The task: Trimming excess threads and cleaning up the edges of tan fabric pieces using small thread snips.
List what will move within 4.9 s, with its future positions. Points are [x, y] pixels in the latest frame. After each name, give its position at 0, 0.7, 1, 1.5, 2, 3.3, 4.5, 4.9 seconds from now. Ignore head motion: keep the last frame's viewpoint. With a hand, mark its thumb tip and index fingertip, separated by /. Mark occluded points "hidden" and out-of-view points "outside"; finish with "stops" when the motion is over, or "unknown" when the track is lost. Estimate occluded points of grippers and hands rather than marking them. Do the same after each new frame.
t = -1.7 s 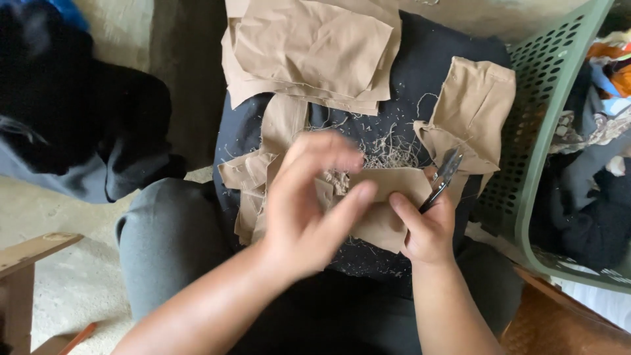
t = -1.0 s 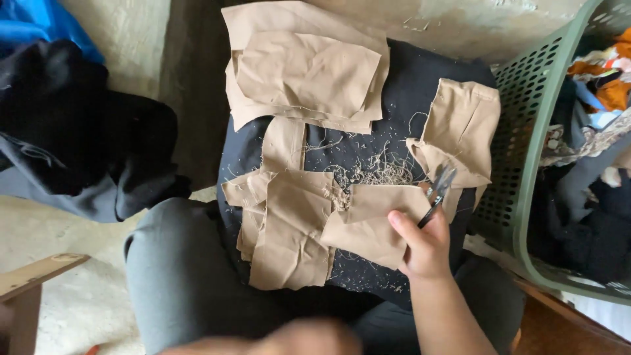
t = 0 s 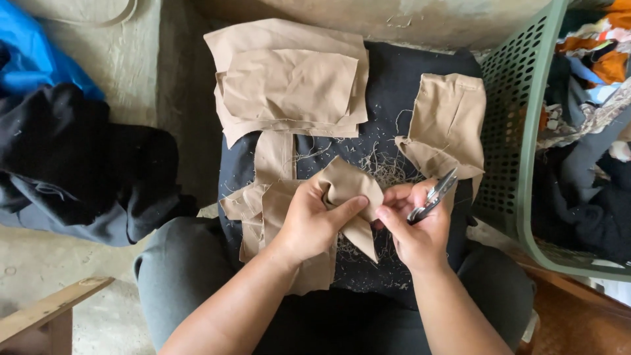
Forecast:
small tan fabric piece: [353, 195] [349, 194] [344, 202] [365, 235] [330, 189] [337, 187] [333, 186] [332, 186]
metal thread snips: [434, 196] [423, 201] [409, 193] [443, 196] [392, 203] [376, 197] stops
left hand: [357, 204]/[355, 193] [362, 196]/[362, 195] [353, 192]/[358, 191] [383, 214]/[380, 219] [353, 192]/[340, 184] [353, 189]/[332, 185] [351, 189]/[328, 177] [351, 187]/[327, 177]
right hand: [380, 209]/[413, 207] [376, 212]/[406, 213] [403, 206]/[391, 221] [387, 206]/[425, 210] [406, 204]/[381, 210] [383, 203]/[368, 222] [385, 203]/[376, 221] [385, 202]/[378, 221]

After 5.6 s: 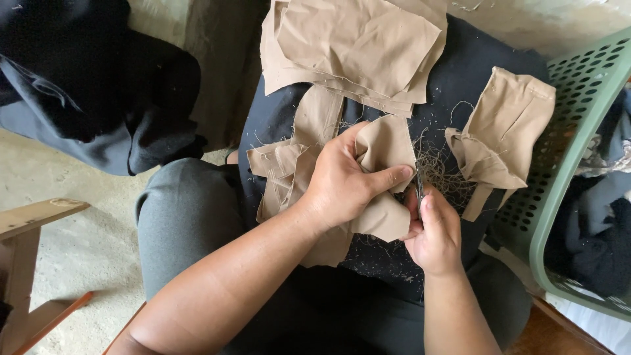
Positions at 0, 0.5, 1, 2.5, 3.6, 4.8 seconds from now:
small tan fabric piece: [386, 164] [389, 167] [391, 169] [395, 176] [395, 174] [396, 199]
left hand: [407, 171]/[384, 153] [406, 179]/[390, 156] [407, 181]/[391, 158] [412, 188]/[397, 175] [412, 182]/[398, 177] [405, 174]/[399, 181]
right hand: [429, 195]/[405, 209] [430, 195]/[410, 211] [432, 195]/[412, 213] [434, 194]/[414, 217] [431, 197]/[413, 218] [434, 193]/[420, 219]

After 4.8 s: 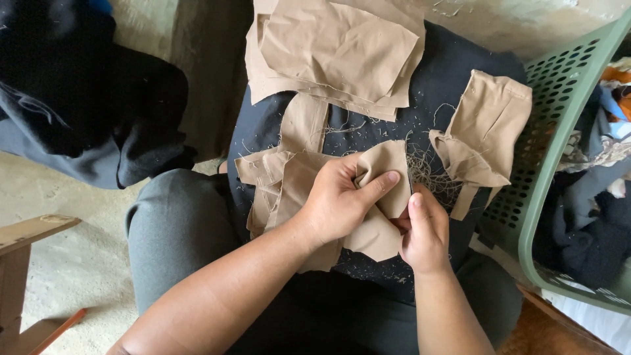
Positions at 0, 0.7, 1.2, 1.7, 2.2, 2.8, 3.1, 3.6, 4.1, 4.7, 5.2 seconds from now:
small tan fabric piece: [383, 200] [382, 203] [380, 204] [383, 208] [382, 209] [382, 211] [383, 211] [382, 210] [382, 214] stops
left hand: [389, 176]/[384, 183] [386, 177]/[382, 184] [386, 177]/[381, 183] [388, 183]/[384, 190] [389, 184]/[383, 193] [387, 186]/[382, 195] [388, 186]/[383, 195] [389, 186]/[383, 195] [392, 190]/[387, 199] [393, 194]/[386, 204] [395, 194]/[387, 203]
right hand: [420, 193]/[408, 219] [418, 191]/[407, 219] [417, 189]/[404, 214] [418, 183]/[398, 206] [417, 191]/[397, 204] [419, 189]/[398, 206] [418, 185]/[396, 205] [416, 193]/[401, 215] stops

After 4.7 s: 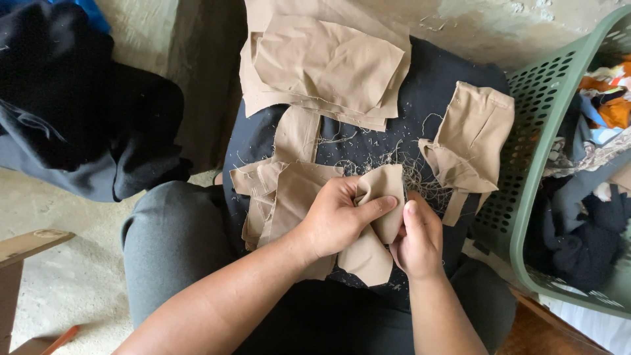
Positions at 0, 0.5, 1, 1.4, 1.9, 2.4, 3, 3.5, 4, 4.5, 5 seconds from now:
small tan fabric piece: [378, 225] [377, 226] [379, 230] [378, 234] [378, 234] [377, 233] [377, 234] [372, 249] [382, 215] [377, 208] [378, 190]
metal thread snips: [405, 194] [405, 195] [410, 198] [409, 196] [407, 196] [407, 195] [409, 193] [432, 201] [464, 193] stops
left hand: [388, 203]/[381, 213] [390, 203]/[383, 212] [389, 205]/[383, 220] [389, 208]/[383, 228] [388, 207]/[381, 228] [388, 207]/[382, 227] [388, 207]/[381, 227] [390, 224]/[380, 239] [362, 232]/[366, 201] [352, 157]/[357, 154] [368, 160]/[371, 166]
right hand: [413, 200]/[398, 222] [414, 203]/[401, 223] [418, 196]/[396, 218] [416, 200]/[392, 217] [415, 200]/[394, 219] [415, 200]/[393, 219] [417, 196]/[394, 208] [408, 220]/[412, 209] [418, 210]/[447, 209] [412, 219]/[442, 209] [409, 215]/[440, 207]

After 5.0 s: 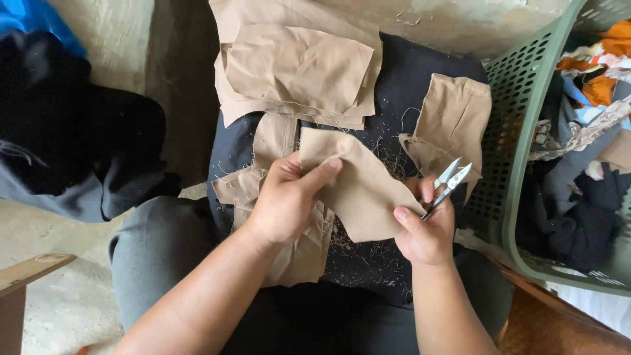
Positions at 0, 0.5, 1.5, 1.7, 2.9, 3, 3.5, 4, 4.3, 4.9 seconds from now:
small tan fabric piece: [361, 189] [350, 173] [329, 140] [323, 139] [317, 140] stops
metal thread snips: [446, 189] [429, 195] [403, 195] [385, 207] [380, 208] [380, 208] [382, 205] stops
left hand: [346, 161]/[349, 166] [368, 186]/[371, 168] [356, 190]/[350, 182] [359, 185]/[351, 177] [362, 190]/[336, 166] [362, 189]/[337, 165] [362, 196]/[336, 170] stops
right hand: [396, 212]/[426, 201] [381, 212]/[412, 209] [418, 195]/[388, 211] [400, 204]/[366, 214] [389, 209]/[367, 227] stops

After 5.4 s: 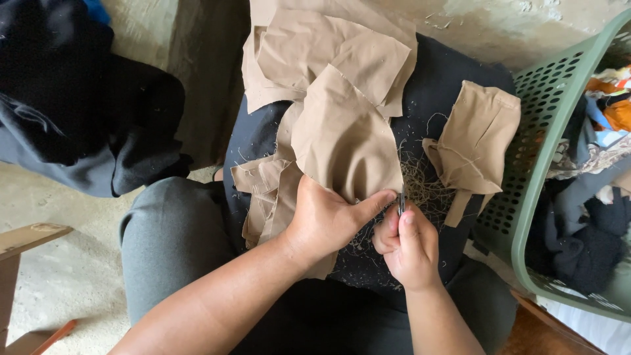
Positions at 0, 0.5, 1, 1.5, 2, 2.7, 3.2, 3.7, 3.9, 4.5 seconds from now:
small tan fabric piece: [346, 137] [344, 138] [346, 140] [350, 145] [350, 146] [348, 144] [353, 148] [352, 148] [353, 149] [348, 145]

